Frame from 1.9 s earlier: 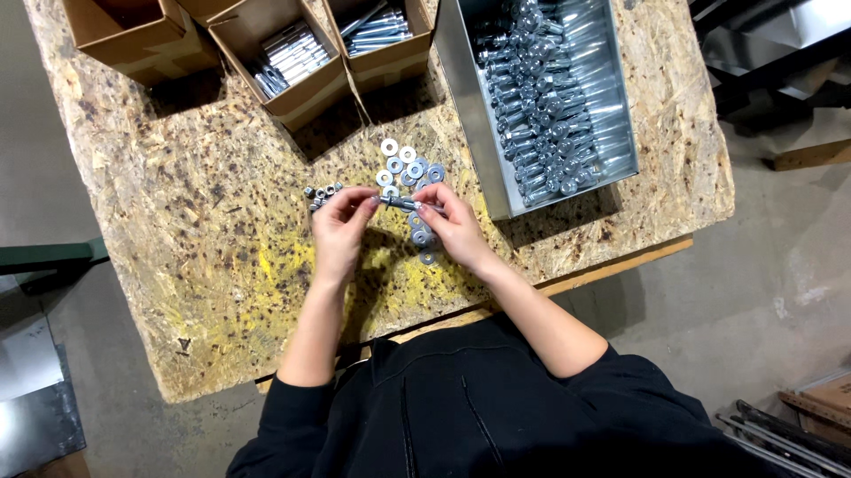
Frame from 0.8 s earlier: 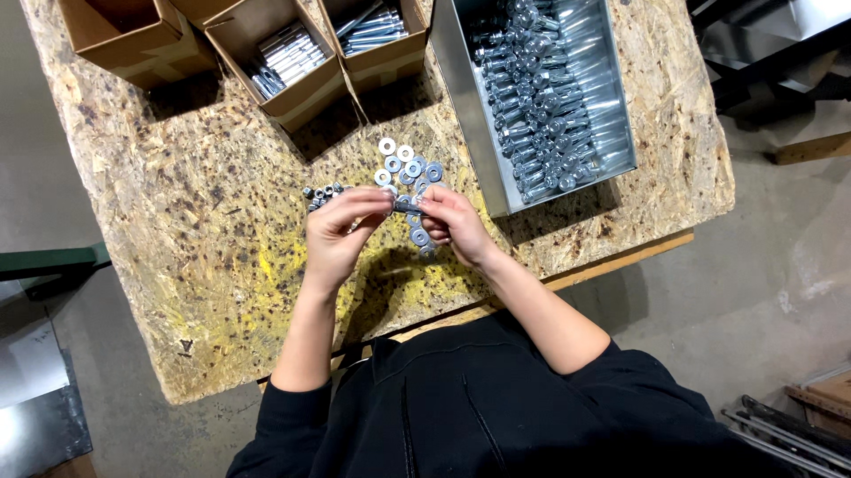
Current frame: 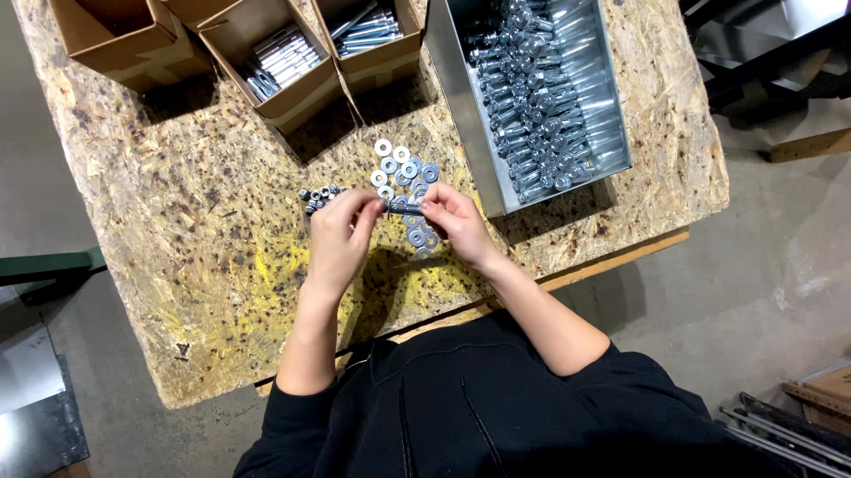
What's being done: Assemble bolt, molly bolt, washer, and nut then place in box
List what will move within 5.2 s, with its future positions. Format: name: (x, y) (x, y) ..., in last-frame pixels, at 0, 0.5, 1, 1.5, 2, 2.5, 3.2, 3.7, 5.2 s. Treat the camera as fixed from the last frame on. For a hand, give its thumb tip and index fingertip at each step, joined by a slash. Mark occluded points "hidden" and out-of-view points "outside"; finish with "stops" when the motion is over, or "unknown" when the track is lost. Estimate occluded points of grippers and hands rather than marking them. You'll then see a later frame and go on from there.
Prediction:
steel bolt with anchor sleeve and washer: (404, 208) (409, 207) (409, 209) (419, 190) (544, 39) hidden hidden hidden hidden
left hand: (378, 201)/(383, 203) (386, 203)/(390, 213) (390, 210)/(389, 220) (411, 198)/(406, 202) (330, 217)/(345, 216) (300, 223)/(317, 223) (281, 211)/(297, 210) (242, 72)/(252, 66) (240, 57)/(244, 76)
right hand: (421, 203)/(423, 211) (424, 203)/(423, 208) (427, 207)/(429, 215) (425, 179)/(418, 182) (575, 59)/(558, 56) (578, 31)/(545, 8) (369, 20)/(356, 24) unknown

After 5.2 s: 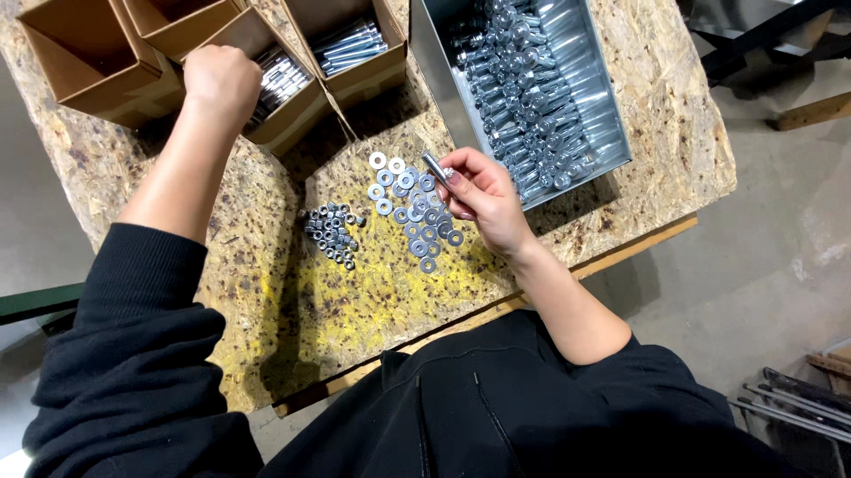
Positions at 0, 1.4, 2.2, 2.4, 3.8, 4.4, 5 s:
threaded steel bolt: (436, 169) (388, 207) (410, 189) (418, 185) (404, 202) (392, 213) (388, 225)
silver molly sleeve: hidden (308, 211) (403, 187) (411, 183) (397, 200) (385, 211) (378, 225)
flat steel washer: (384, 207) (384, 207) (384, 207) (381, 206) (384, 194) (374, 208) (363, 224)
small hex nut: hidden hidden hidden hidden (303, 213) (307, 206) (353, 228)
left hand: (227, 85)/(233, 103) (314, 214)/(318, 201) (377, 203)/(362, 182) (381, 217)/(374, 198) (300, 225)/(303, 211) (310, 209)/(313, 202) (341, 220)/(357, 219)
right hand: (445, 176)/(435, 175) (403, 206)/(394, 195) (427, 188)/(414, 183) (428, 190)/(422, 182) (411, 202)/(408, 198) (397, 213)/(393, 207) (392, 230)/(392, 220)

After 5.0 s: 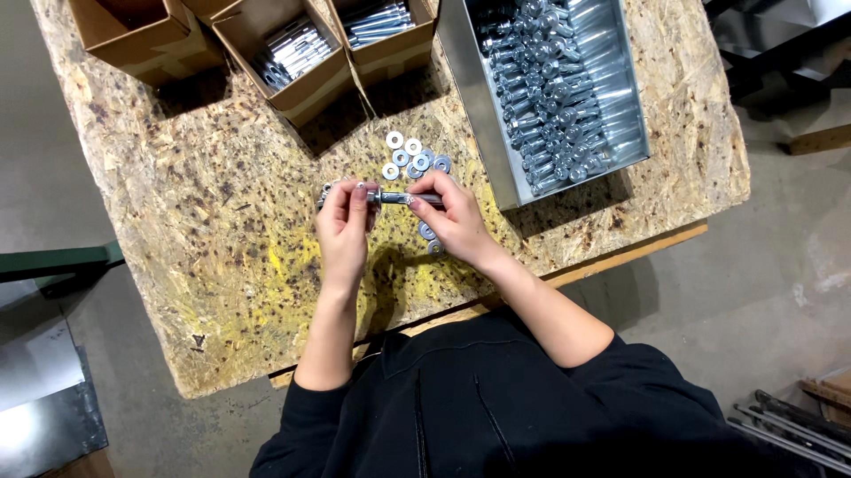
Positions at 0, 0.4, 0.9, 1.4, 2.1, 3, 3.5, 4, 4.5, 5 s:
threaded steel bolt: (406, 198) (403, 204) (411, 200) (418, 194) (430, 203) (597, 134) hidden hidden hidden hidden
silver molly sleeve: (395, 198) (394, 204) (399, 200) (409, 194) (417, 204) (597, 134) hidden hidden hidden hidden
small hex nut: (371, 197) (372, 202) (379, 200) (392, 194) (397, 204) hidden hidden hidden hidden hidden
left hand: (360, 187)/(376, 188) (362, 188)/(373, 205) (376, 194)/(384, 198) (381, 197)/(390, 186) (397, 198)/(399, 206) (385, 207)/(395, 210) (364, 209)/(375, 213) (318, 212)/(325, 214) (293, 223)/(299, 218) (266, 75)/(305, 57)
right hand: (409, 203)/(409, 194) (410, 208)/(412, 202) (417, 202)/(418, 198) (422, 196)/(420, 191) (430, 205)/(432, 197) (605, 132)/(587, 124) (610, 142)/(598, 129) outside (397, 20)/(395, 22) (416, 1)/outside

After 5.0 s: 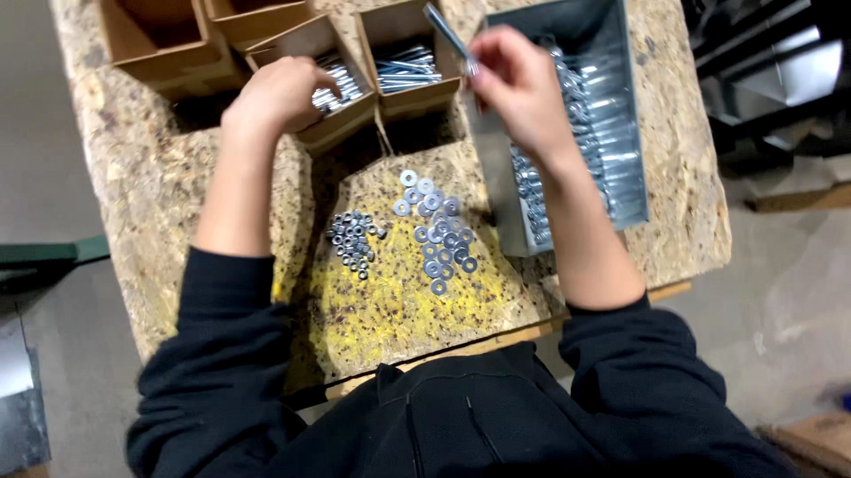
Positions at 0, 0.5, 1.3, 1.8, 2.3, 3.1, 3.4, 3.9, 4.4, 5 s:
threaded steel bolt: (449, 37) (467, 182) (453, 219) (467, 211) (457, 210) (449, 214) (448, 217) (441, 231) (434, 230) (430, 233)
silver molly sleeve: hidden (326, 94) (415, 223) (458, 210) (450, 208) (442, 212) (440, 215) (428, 231) stops
flat steel washer: (422, 234) (422, 234) (422, 234) (416, 222) (410, 209) (426, 208) (424, 212) (408, 230) stops
small hex nut: hidden hidden hidden hidden hidden hidden (384, 226) (402, 230) (406, 229) (408, 235)
left hand: (299, 110)/(338, 95) (290, 81)/(303, 97) (403, 226)/(402, 215) (418, 249)/(420, 229) (405, 213)/(402, 212) (378, 246)/(381, 236) (392, 234)/(382, 223) (402, 227)/(407, 232) (409, 232)/(410, 218) (415, 237)/(410, 224)
right hand: (465, 70)/(469, 61) (489, 196)/(476, 185) (479, 215)/(464, 210) (486, 208)/(477, 203) (474, 211)/(465, 207) (464, 214)/(456, 205) (461, 216)/(454, 208) (450, 232)/(443, 222) (451, 225)/(440, 218) (452, 225)/(439, 221)

